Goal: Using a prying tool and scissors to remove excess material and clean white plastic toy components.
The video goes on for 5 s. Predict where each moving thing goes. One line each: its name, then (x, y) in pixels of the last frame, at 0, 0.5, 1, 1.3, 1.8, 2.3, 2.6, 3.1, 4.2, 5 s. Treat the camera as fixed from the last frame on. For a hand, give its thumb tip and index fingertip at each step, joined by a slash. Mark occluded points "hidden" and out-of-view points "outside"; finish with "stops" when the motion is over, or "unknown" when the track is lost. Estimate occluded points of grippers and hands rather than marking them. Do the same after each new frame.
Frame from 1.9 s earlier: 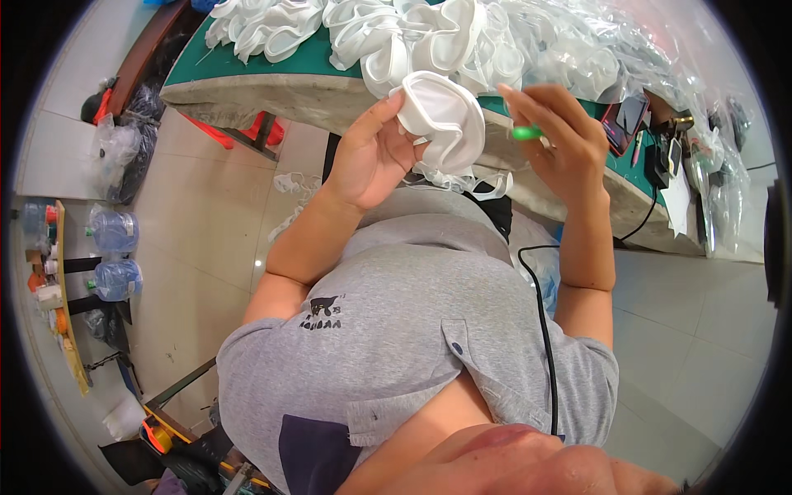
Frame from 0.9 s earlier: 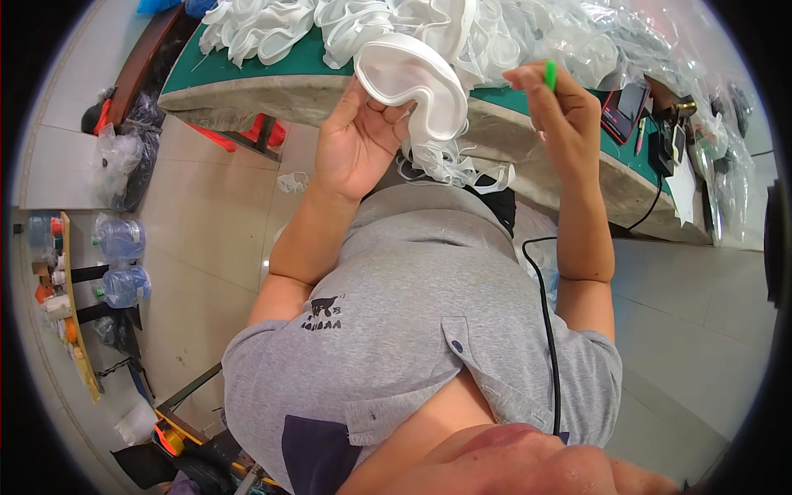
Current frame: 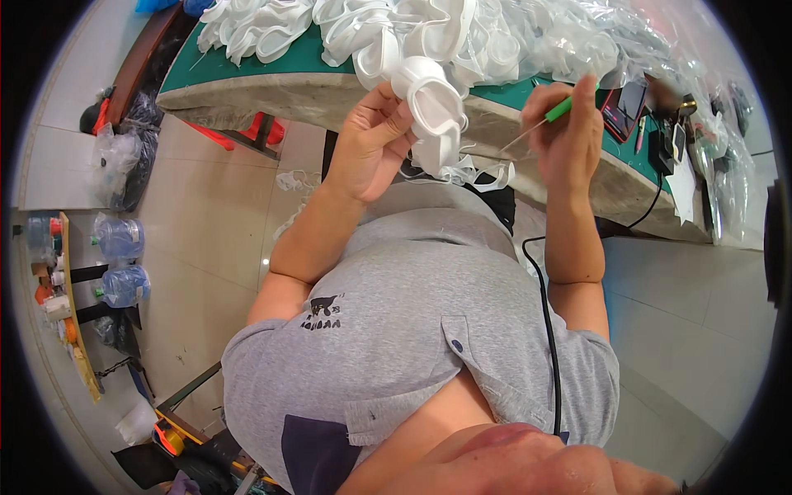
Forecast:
white goggle-shaped plastic frame: (431, 111) (430, 97) (426, 93) (431, 80) (410, 94) (420, 120) (460, 87) (456, 116) (443, 134) (431, 132)
green-handled prying tool: (547, 119) (506, 168) (475, 158) (582, 130) (583, 106) (471, 168) (567, 125) (556, 150) (488, 140) (480, 155)
left hand: (405, 106)/(414, 83) (417, 123)/(428, 93) (421, 118)/(426, 100) (401, 106)/(408, 84) (373, 106)/(387, 72) (389, 93)/(423, 118) (373, 104)/(403, 145) (396, 85)/(420, 146) (413, 100)/(441, 121) (411, 109)/(443, 121)
right hand: (583, 80)/(525, 109) (457, 141)/(460, 125) (453, 129)/(451, 117) (542, 88)/(539, 76) (543, 81)/(527, 72) (449, 124)/(449, 111) (540, 83)/(532, 81) (531, 114)/(521, 111) (467, 122)/(455, 104) (461, 132)/(450, 114)

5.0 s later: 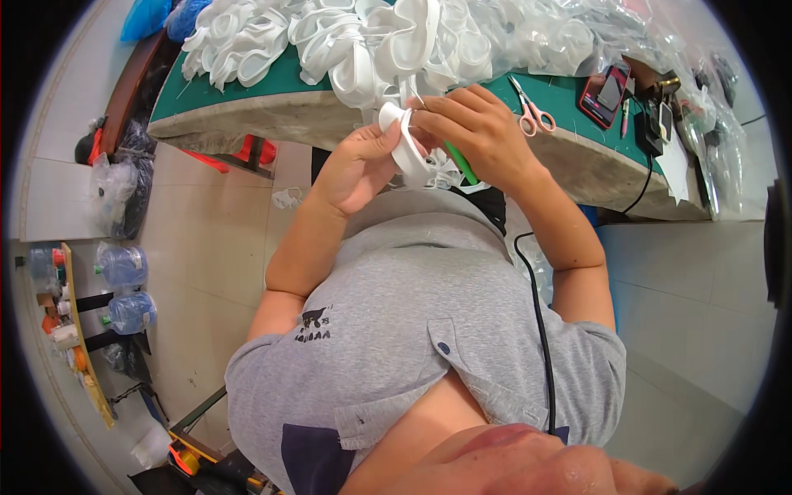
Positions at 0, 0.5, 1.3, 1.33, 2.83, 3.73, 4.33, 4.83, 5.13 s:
white goggle-shaped plastic frame: (406, 140) (412, 150) (390, 129) (391, 129) (361, 123) (353, 118) (386, 128) (433, 120) (445, 168)
green-handled prying tool: (457, 157) (473, 173) (533, 112) (534, 114) (517, 179) (441, 184) (460, 102) (539, 83) (507, 115)
pink-handled scissors: (530, 109) (530, 109) (519, 100) (517, 104) (480, 170) (396, 170) (428, 92) (522, 65) (485, 109)
left hand: (384, 119)/(416, 128) (381, 107)/(435, 122) (370, 117)/(386, 109) (368, 116)/(383, 109) (350, 120)/(340, 104) (331, 118)/(330, 111) (370, 116)/(374, 112) (391, 113)/(428, 118) (417, 139)/(455, 146)
right hand: (435, 136)/(422, 120) (442, 144)/(430, 131) (533, 118)/(540, 104) (534, 120)/(540, 104) (490, 168)/(484, 144) (411, 187)/(408, 165) (403, 111)/(419, 84) (477, 79)/(496, 59) (452, 158)/(458, 115)

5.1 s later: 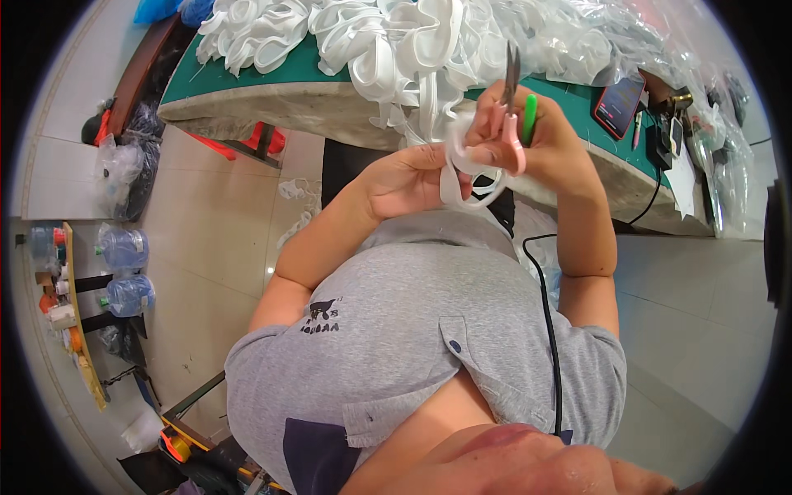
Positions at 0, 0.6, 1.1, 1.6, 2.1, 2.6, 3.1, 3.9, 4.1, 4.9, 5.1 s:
white goggle-shaped plastic frame: (464, 167) (407, 115) (372, 107) (373, 109) (375, 110) (412, 110) (465, 165) (436, 137) (438, 117) (396, 110) (397, 109)
green-handled prying tool: (530, 119) (492, 180) (475, 177) (467, 175) (476, 162) (489, 109) (511, 73) (526, 125) (495, 178) (480, 173) (479, 173)
pink-handled scissors: (509, 111) (469, 172) (449, 165) (443, 164) (449, 151) (476, 112) (499, 75) (509, 123) (470, 165) (454, 163) (452, 162)
left hand: (438, 136)/(474, 146) (410, 122)/(420, 109) (390, 119)/(396, 106) (391, 122)/(392, 108) (399, 124)/(406, 110) (424, 119)/(423, 95) (454, 169)/(470, 139) (423, 128)/(436, 116) (422, 126)/(428, 108) (401, 119)/(398, 97) (401, 119)/(399, 98)
right hand: (474, 157)/(481, 115) (475, 178)/(472, 167) (452, 183)/(446, 172) (446, 182)/(437, 165) (456, 166)/(451, 156) (443, 127)/(455, 105) (481, 80)/(491, 74) (498, 134)/(495, 124) (483, 176)/(478, 167) (461, 185)/(457, 177) (456, 186)/(452, 179)

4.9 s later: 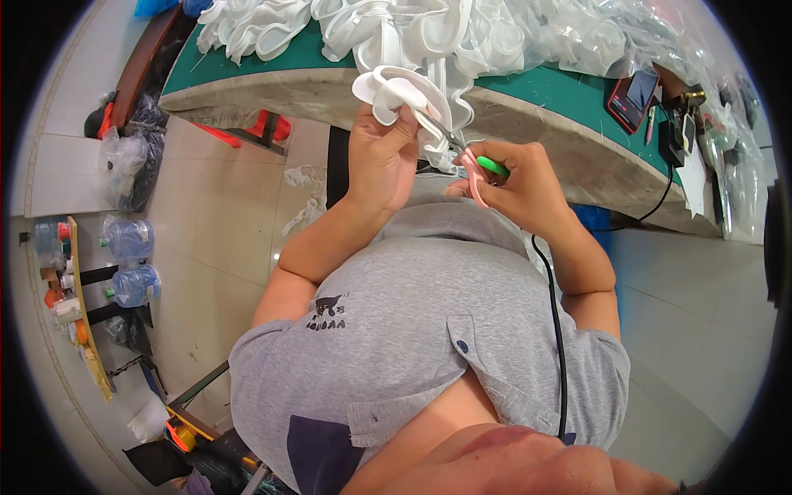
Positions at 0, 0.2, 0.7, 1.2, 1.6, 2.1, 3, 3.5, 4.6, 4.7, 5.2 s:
white goggle-shaped plastic frame: (402, 98) (404, 96) (412, 99) (425, 99) (423, 95) (406, 92) (390, 107) (387, 107) (343, 89) (348, 98) (379, 108)
green-handled prying tool: (490, 165) (489, 165) (483, 162) (489, 152) (524, 153) (509, 134) (481, 179) (478, 178) (582, 99) (580, 91) (655, 105)
pink-handled scissors: (463, 153) (462, 152) (456, 152) (463, 146) (506, 157) (483, 135) (449, 168) (446, 166) (569, 96) (568, 98) (575, 111)
left hand: (408, 107)/(404, 84) (408, 107)/(406, 85) (413, 111)/(406, 81) (428, 120)/(429, 68) (400, 100)/(415, 75) (399, 106)/(398, 65) (394, 139)/(357, 101) (394, 140)/(359, 98) (333, 91)/(348, 80) (339, 107)/(344, 90) (373, 129)/(378, 90)
right hand: (470, 176)/(466, 168) (465, 178)/(461, 170) (451, 180)/(451, 169) (447, 179)/(455, 166) (502, 163)/(500, 153) (470, 136)/(470, 126) (454, 183)/(449, 178) (450, 181)/(449, 170) (567, 100)/(583, 90) (574, 98)/(586, 86) (648, 107)/(657, 93)

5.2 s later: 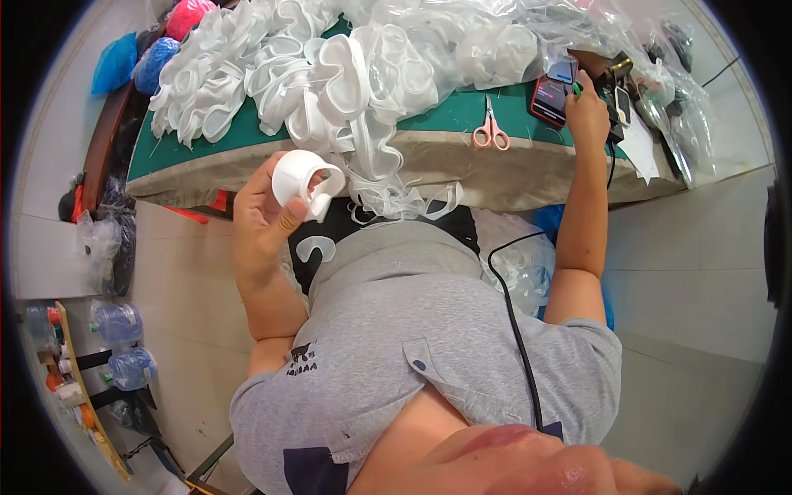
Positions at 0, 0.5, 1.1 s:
white goggle-shaped plastic frame: (306, 181) (355, 153) (519, 158)
green-handled prying tool: (577, 88) (424, 146) (570, 148)
left hand: (302, 201)/(303, 163) (293, 167)/(327, 115) (391, 216)/(394, 193)
right hand: (570, 93)/(576, 76) (422, 154)/(404, 147) (547, 151)/(537, 144)

